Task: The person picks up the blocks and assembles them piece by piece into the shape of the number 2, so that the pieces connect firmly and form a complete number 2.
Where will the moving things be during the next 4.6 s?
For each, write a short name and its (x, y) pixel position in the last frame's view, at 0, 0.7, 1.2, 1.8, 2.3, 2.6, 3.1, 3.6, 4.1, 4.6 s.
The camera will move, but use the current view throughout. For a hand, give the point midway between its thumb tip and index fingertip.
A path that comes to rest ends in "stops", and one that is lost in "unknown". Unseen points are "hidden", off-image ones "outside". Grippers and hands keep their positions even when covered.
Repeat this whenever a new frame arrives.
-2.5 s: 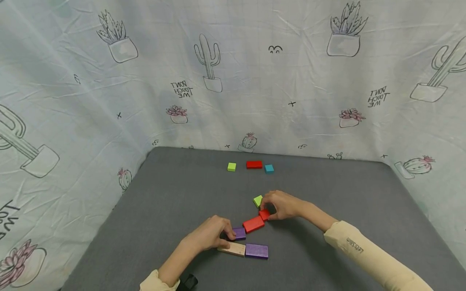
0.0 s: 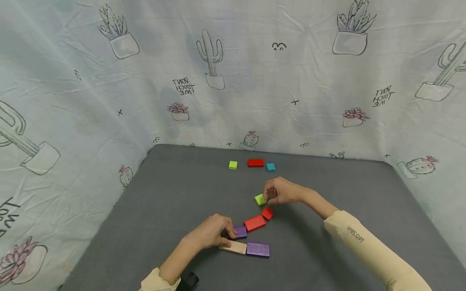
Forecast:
lime green square block: (261, 200) (267, 193) (274, 198) (276, 203) (271, 204) stops
teal square block: (271, 167) (271, 167) (271, 167) (271, 167) (271, 167) (271, 167) (271, 167) (271, 167) (272, 168) (284, 156)
right hand: (264, 204) (265, 195) (273, 201) (275, 205) (269, 207) (267, 208) (276, 182) (268, 168) (270, 168) (283, 158)

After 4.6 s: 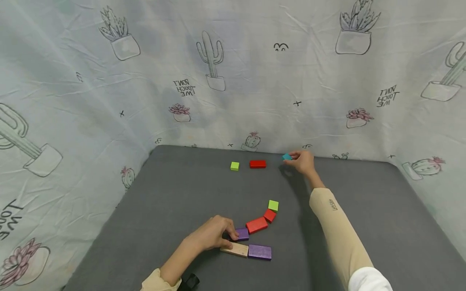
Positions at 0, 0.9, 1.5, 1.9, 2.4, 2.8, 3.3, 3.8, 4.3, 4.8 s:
teal square block: (287, 158) (275, 174) (273, 193) (273, 195) stops
right hand: (286, 159) (273, 177) (271, 195) (271, 196) (271, 197) (271, 198) (271, 198) (266, 169) (256, 167) (262, 164)

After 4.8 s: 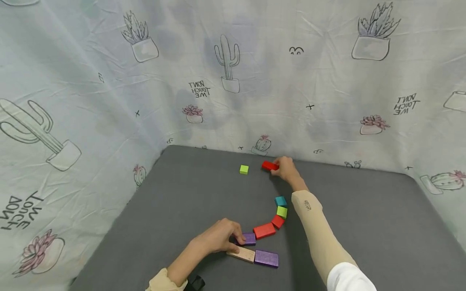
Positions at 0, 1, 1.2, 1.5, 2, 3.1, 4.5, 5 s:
red rectangular block: (270, 167) (265, 175) (265, 181) (265, 187) (270, 189) (267, 191) stops
right hand: (272, 168) (266, 177) (266, 184) (266, 190) (269, 192) (267, 193) (240, 167) (246, 167)

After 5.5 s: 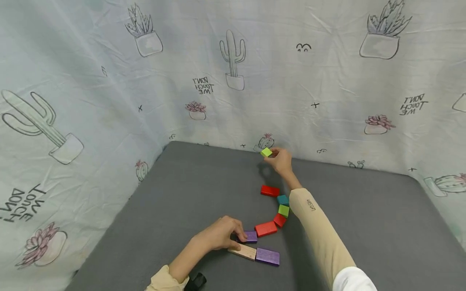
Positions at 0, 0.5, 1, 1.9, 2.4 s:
lime green square block: (266, 153) (262, 154) (254, 163) (256, 187) (256, 187)
right hand: (266, 155) (261, 155) (253, 166) (255, 189) (255, 189)

